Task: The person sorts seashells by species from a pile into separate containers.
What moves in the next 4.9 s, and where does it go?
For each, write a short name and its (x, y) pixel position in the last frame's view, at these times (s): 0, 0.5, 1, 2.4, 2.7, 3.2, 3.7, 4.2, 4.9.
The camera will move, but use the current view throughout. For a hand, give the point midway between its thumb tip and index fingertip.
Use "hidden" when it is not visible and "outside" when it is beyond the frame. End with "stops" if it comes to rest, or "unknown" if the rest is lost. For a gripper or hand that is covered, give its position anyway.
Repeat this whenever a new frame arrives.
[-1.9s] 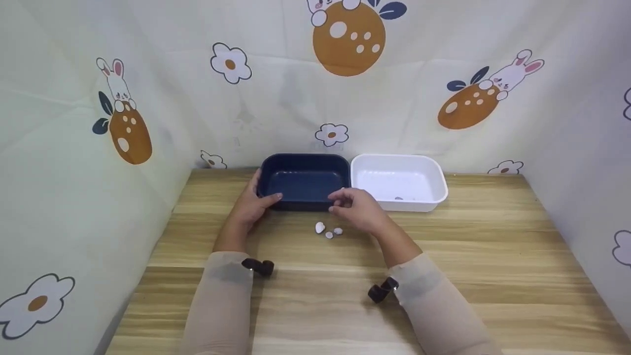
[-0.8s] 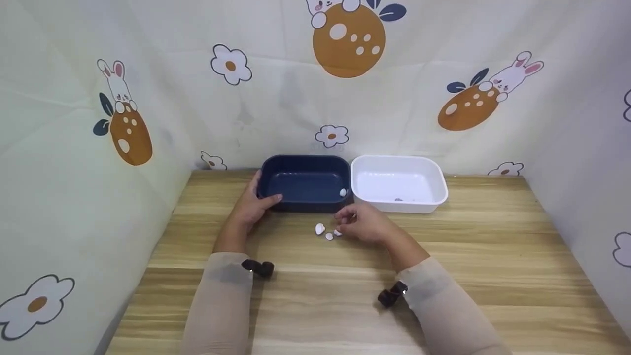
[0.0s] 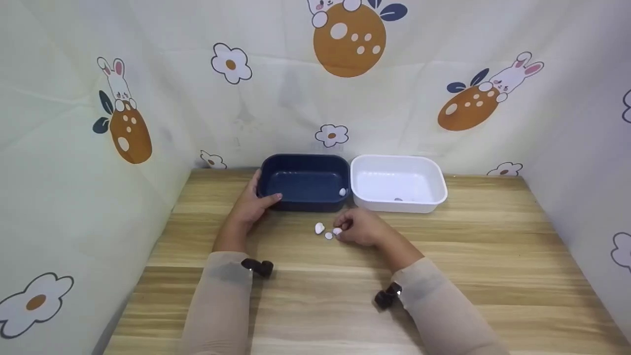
small white oval seashell: (337, 231) (337, 226) (343, 212) hidden hidden hidden hidden hidden hidden
right hand: (333, 237) (333, 233) (341, 218) (381, 188) (362, 196) (330, 218) (327, 224) (325, 237) (324, 243)

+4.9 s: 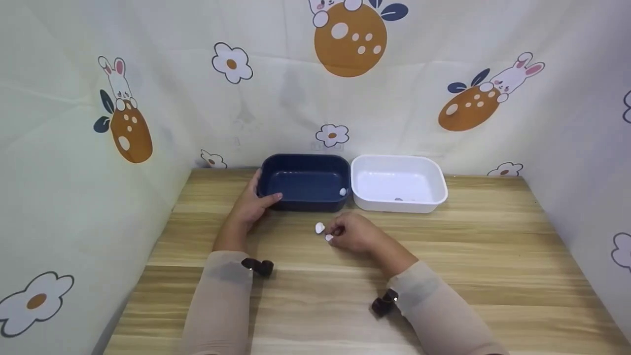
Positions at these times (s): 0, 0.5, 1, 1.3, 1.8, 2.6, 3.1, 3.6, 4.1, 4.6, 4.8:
small round grey-white seashell: (329, 238) (329, 236) (343, 213) (365, 196) (384, 187) (384, 180) stops
right hand: (324, 242) (325, 241) (339, 217) (359, 201) (378, 192) (386, 186) (370, 191) (338, 203) (322, 210) (317, 229) (317, 231)

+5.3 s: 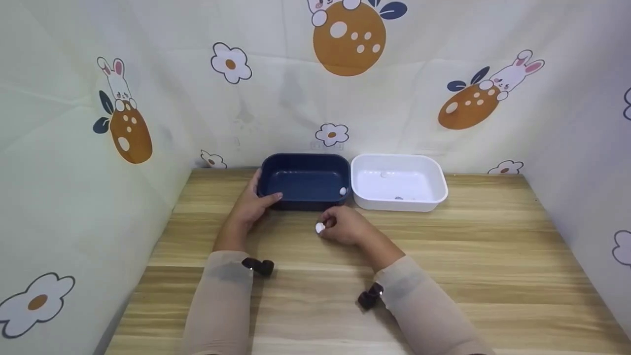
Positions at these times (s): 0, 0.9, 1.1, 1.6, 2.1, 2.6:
larger white seashell: (320, 228) (320, 220) (321, 216) (327, 192) (327, 187) hidden
right hand: (317, 232) (317, 226) (319, 221) (323, 197) (324, 191) (329, 194)

